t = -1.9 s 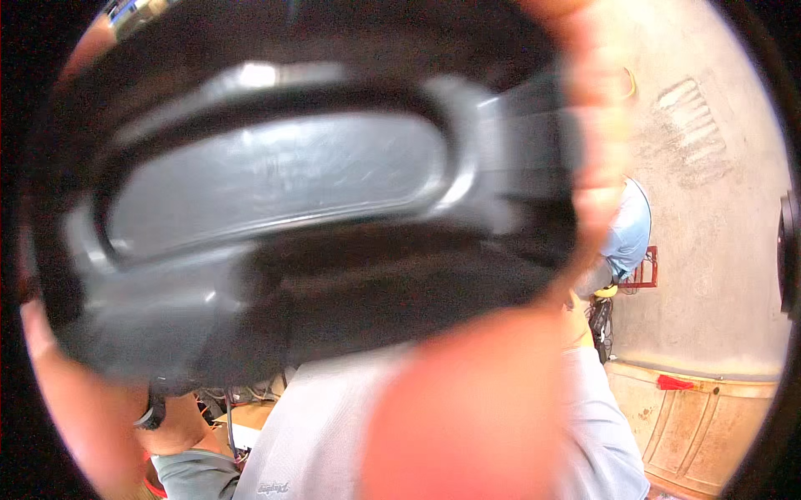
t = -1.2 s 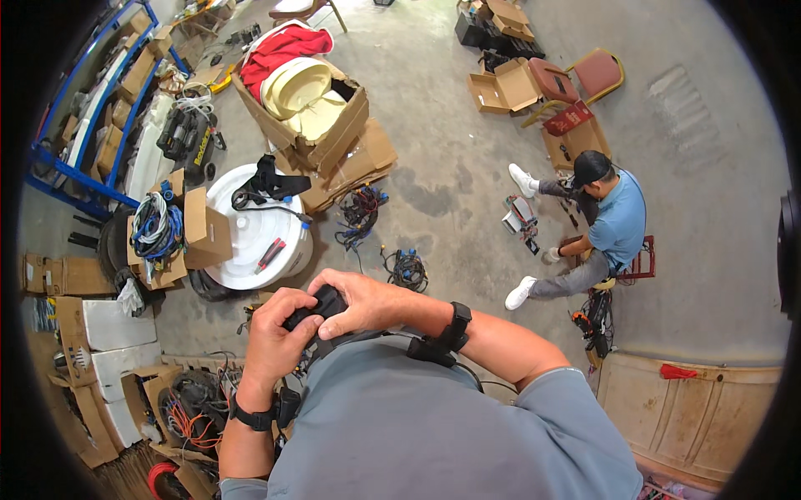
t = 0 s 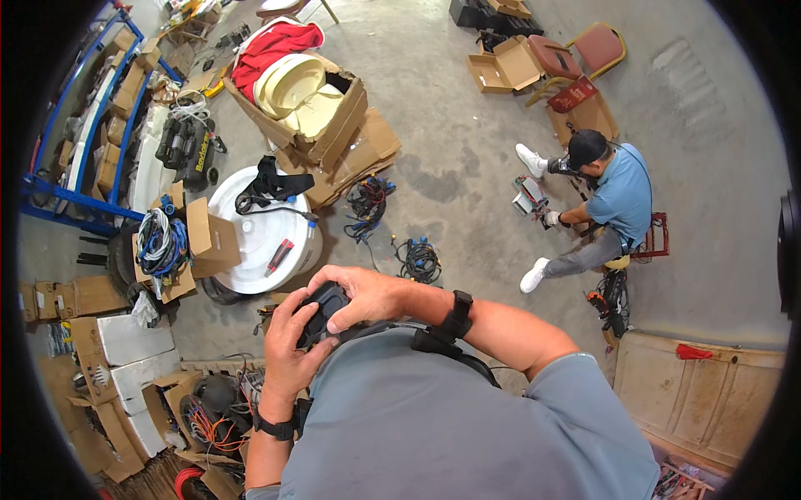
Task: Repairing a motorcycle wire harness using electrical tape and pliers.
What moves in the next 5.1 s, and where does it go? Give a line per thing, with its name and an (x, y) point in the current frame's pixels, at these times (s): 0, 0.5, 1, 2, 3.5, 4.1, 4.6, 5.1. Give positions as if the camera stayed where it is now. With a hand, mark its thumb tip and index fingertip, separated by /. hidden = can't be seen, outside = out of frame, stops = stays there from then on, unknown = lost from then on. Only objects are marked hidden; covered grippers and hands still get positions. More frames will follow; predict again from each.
black plastic cover: (322, 311) (267, 300) (248, 285) (245, 273) stops
left hand: (330, 343)/(313, 310) (283, 314)/(267, 301) (257, 296)/(247, 291) (320, 316)/(309, 306) (333, 303)/(328, 297) (281, 223)/(279, 208) (269, 199)/(271, 186) (230, 210)/(221, 199)
right hand: (334, 333)/(310, 297) (361, 309)/(347, 286) (393, 321)/(392, 308) (416, 278)/(415, 270) (420, 287)/(419, 280) (419, 282)/(417, 275) (417, 285)/(414, 278) (414, 283)/(410, 276)

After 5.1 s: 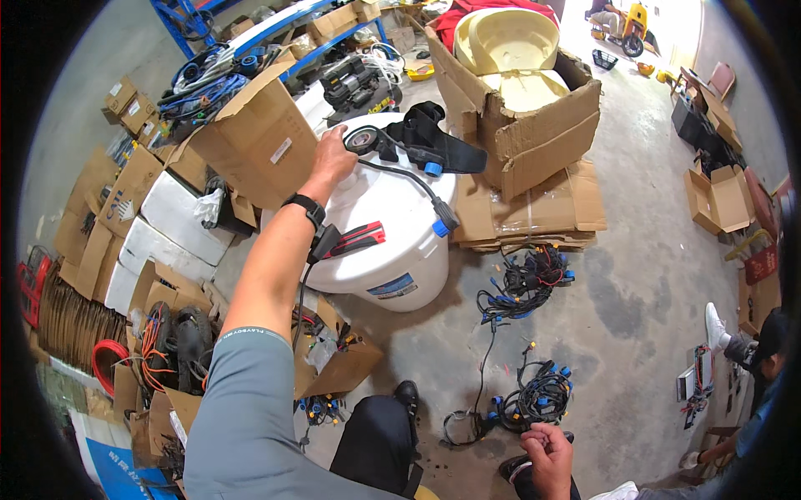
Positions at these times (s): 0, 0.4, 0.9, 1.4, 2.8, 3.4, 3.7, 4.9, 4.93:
black electrical tape roll: (362, 139) (363, 138) (361, 129) (446, 172) (570, 434) (527, 430) (523, 427) (522, 446) (521, 446)
short black cable with blue connectors: (379, 166) (379, 165) (377, 159) (417, 233) (534, 426) (522, 410) (522, 406) (514, 421) (513, 421)
left hand: (346, 148)/(344, 127) (357, 158)/(354, 139) (359, 149)/(353, 141) (421, 198)/(428, 174) (525, 430)/(532, 437) (516, 416)/(523, 412) (517, 414)/(524, 404) (511, 437)/(525, 419) (510, 437)/(524, 419)
right hand: (531, 439)/(533, 425) (525, 436)/(529, 422) (522, 433)/(525, 421) (526, 428)/(530, 416) (569, 449)/(572, 399) (538, 444)/(551, 417) (528, 439)/(542, 414) (532, 438)/(530, 436) (532, 438)/(529, 436)

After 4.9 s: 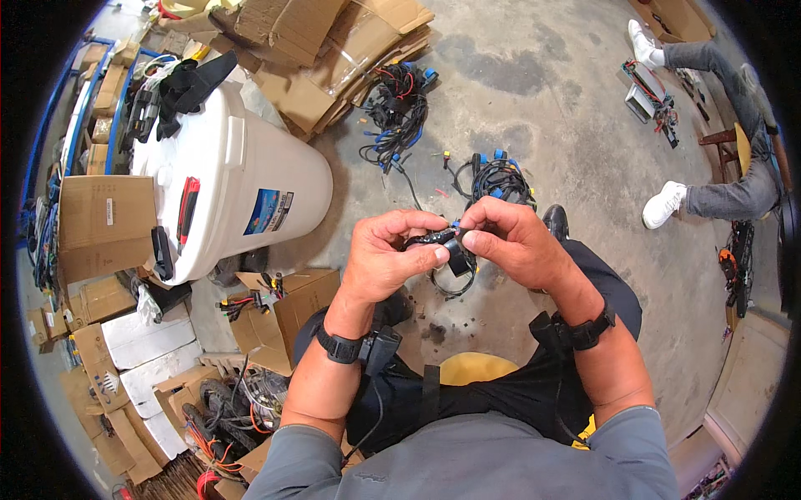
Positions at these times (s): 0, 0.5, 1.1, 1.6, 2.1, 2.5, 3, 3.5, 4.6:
black electrical tape roll: (458, 256) (461, 238) (453, 212) (469, 197) (476, 185) (480, 180) (482, 176) (481, 175) (485, 189)
short black cable with blue connectors: (439, 236) (455, 258) (455, 247) (458, 238) (456, 230) (459, 230) (460, 223) (453, 216) (441, 204)
left hand: (443, 254)/(442, 225) (461, 271)/(465, 251) (453, 260)/(453, 244) (461, 253)/(455, 233) (461, 243)/(452, 224) (461, 244)/(449, 224) (459, 238)/(457, 216) (456, 227)/(459, 211) (446, 216)/(441, 191)
right hand: (467, 238)/(466, 239) (462, 222)/(456, 248) (464, 205)/(453, 224) (490, 188)/(467, 196) (499, 182)/(477, 183) (508, 178)/(484, 175) (515, 176)/(484, 168) (514, 176)/(486, 168) (497, 213)/(491, 187)

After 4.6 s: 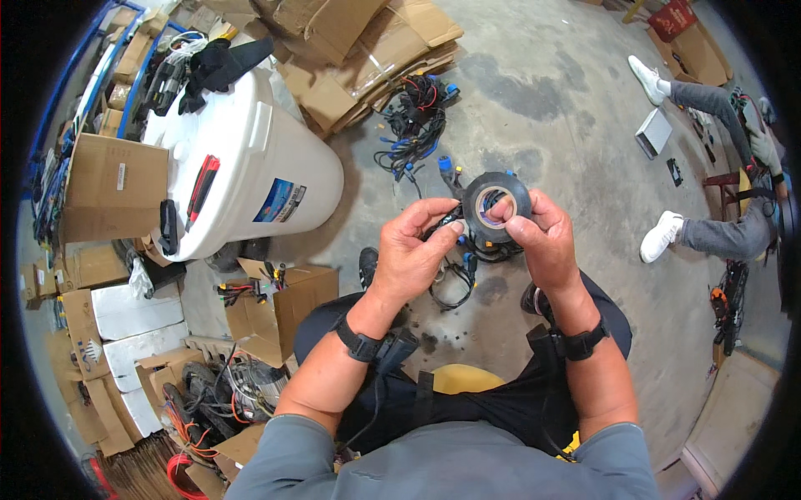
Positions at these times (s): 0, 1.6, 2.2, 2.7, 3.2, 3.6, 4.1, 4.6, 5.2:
black electrical tape roll: (496, 206) (470, 276) (470, 264) (471, 241) (480, 222) (484, 212) (489, 206) (493, 198) (489, 208)
short black cable with blue connectors: (453, 215) (463, 247) (460, 247) (467, 259) (469, 248) (468, 244) (477, 244) (474, 236) (456, 219)
left hand: (456, 227)/(455, 203) (463, 265)/(472, 237) (452, 264)/(459, 243) (455, 262)/(474, 251) (462, 257)/(467, 239) (467, 254)/(466, 242) (472, 253)/(472, 246) (466, 243)/(464, 234) (456, 224)/(450, 194)
right hand: (505, 230)/(502, 205) (488, 249)/(480, 237) (488, 260)/(486, 248) (483, 235)/(473, 254) (486, 223)/(474, 237) (487, 218)/(474, 226) (499, 208)/(487, 218) (508, 210)/(487, 203) (503, 236)/(487, 207)

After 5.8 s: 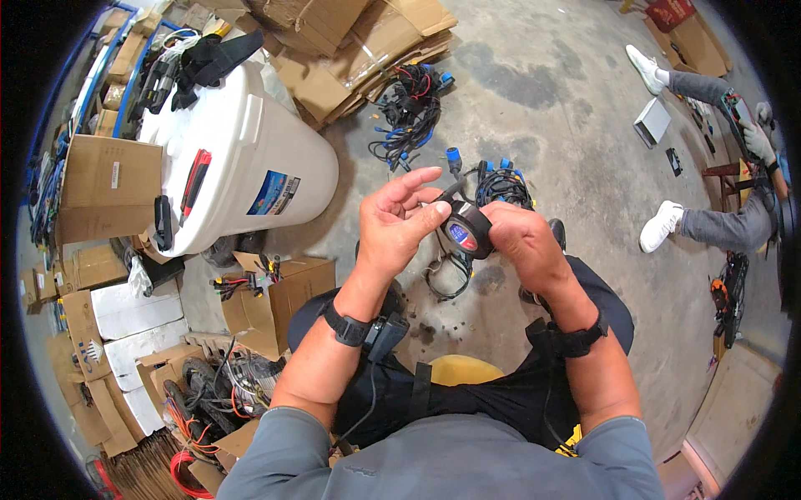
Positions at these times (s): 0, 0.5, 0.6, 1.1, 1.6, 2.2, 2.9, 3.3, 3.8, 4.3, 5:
black electrical tape roll: (467, 231) (469, 271) (469, 267) (463, 249) (472, 226) (472, 207) (477, 201) (485, 193) (484, 182) (480, 181) (493, 195)
short black cable with blue connectors: (451, 192) (458, 235) (457, 232) (455, 227) (471, 247) (466, 233) (478, 231) (484, 228) (480, 219) (461, 214) (473, 215)
left hand: (445, 209)/(436, 170) (458, 250)/(462, 204) (457, 247)/(461, 206) (448, 241)/(451, 220) (465, 256)/(473, 239) (461, 241)/(460, 221) (478, 242)/(467, 237) (479, 243)/(474, 241) (477, 230)/(473, 221) (467, 219)/(468, 203) (482, 225)/(483, 204)
right hand: (475, 242)/(478, 232) (479, 240)/(475, 227) (478, 241)/(474, 230) (476, 240)/(475, 233) (474, 218)/(466, 238) (479, 209)/(472, 221) (491, 200)/(480, 209) (502, 193)/(488, 196) (500, 197)/(486, 188) (495, 213)/(485, 185) (507, 218)/(501, 192)

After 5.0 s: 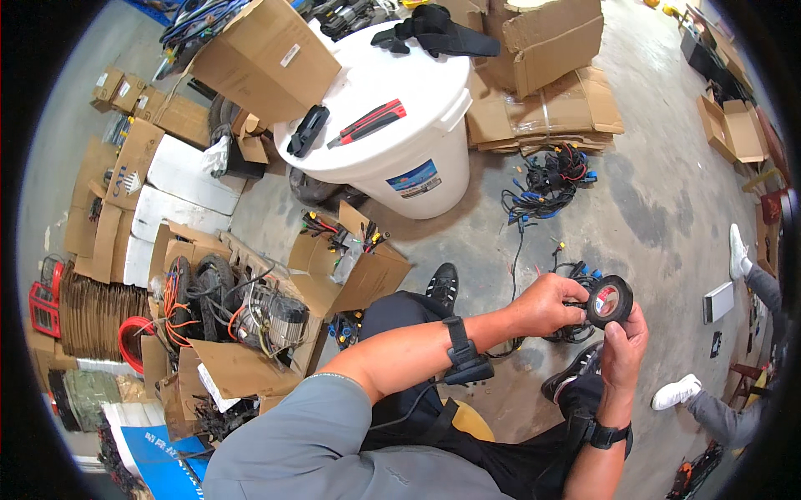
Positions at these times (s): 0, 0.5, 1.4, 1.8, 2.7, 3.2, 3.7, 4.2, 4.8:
black electrical tape roll: (609, 301) (597, 300) (579, 314) (568, 314) (509, 358) (510, 344) (536, 331) (533, 350) (532, 351)
short black cable with blue connectors: (579, 306) (567, 291) (572, 280) (561, 283) (450, 288) (454, 289) (538, 297) (541, 316) (541, 316)
red and black utility knife: (369, 122) (369, 122) (369, 122) (369, 122) (376, 126) (445, 119) (607, 328) (589, 339) (583, 337)
left hand: (583, 317)/(590, 302) (572, 304)/(579, 288) (571, 306)/(578, 268) (561, 302)/(577, 267) (509, 347)/(530, 328) (507, 332)/(524, 311) (534, 317)/(564, 275) (525, 334)/(566, 298) (526, 336)/(568, 298)
right hand: (611, 324)/(613, 302) (598, 324)/(603, 297) (558, 341)/(580, 315) (585, 320)/(597, 302) (403, 125)/(384, 104) (462, 142)/(470, 117) (596, 343)/(603, 321) (585, 354)/(595, 335) (581, 349)/(585, 334)

